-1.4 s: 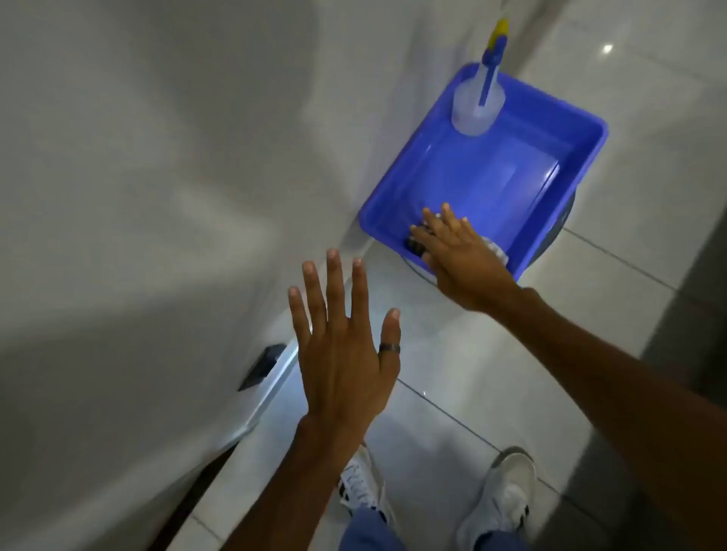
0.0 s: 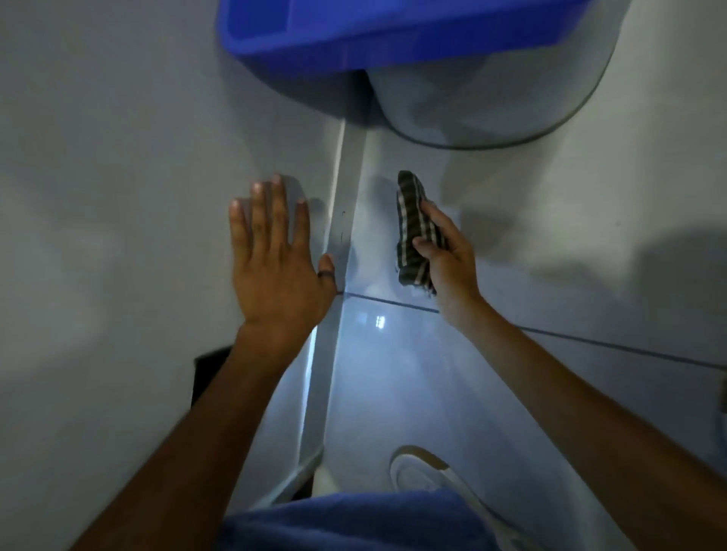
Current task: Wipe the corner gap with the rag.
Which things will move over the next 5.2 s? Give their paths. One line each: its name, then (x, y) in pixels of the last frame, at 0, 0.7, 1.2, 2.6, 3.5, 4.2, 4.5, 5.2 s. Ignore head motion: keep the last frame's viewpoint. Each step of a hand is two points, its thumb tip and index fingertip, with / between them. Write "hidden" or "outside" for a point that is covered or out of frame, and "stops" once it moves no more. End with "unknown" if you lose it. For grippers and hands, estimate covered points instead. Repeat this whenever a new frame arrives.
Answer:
dark checkered rag: (416, 233) (342, 184) (321, 319) (318, 302) (318, 332) (330, 240) (307, 425) (321, 320)
left hand: (332, 247)/(296, 187) (294, 270)/(284, 208) (296, 259)/(291, 199) (297, 255)/(290, 195) (273, 339)/(260, 285) (267, 333)/(261, 276) (266, 329)/(262, 273) (274, 313)/(260, 258)
right hand: (417, 248)/(421, 204) (333, 177)/(346, 157) (316, 313)/(335, 279) (312, 296)/(332, 265) (314, 324)/(335, 294) (329, 232)/(346, 209) (294, 418)/(324, 380) (315, 313)/(333, 278)

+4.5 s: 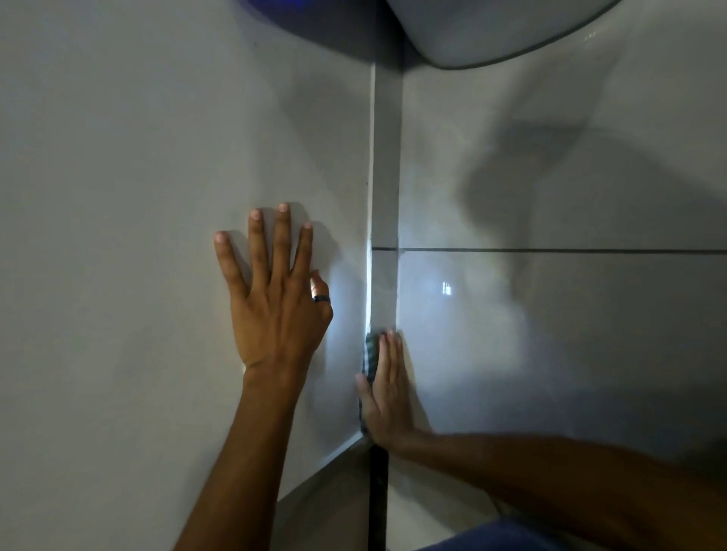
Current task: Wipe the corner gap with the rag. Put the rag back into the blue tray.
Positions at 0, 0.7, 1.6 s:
dark checkered rag: (370, 377) (373, 271) (446, 235)
left hand: (313, 272)/(301, 215) (317, 254)/(298, 201) (320, 205)/(273, 159)
right hand: (359, 373)/(386, 335) (366, 265)/(384, 231) (437, 198)/(432, 189)

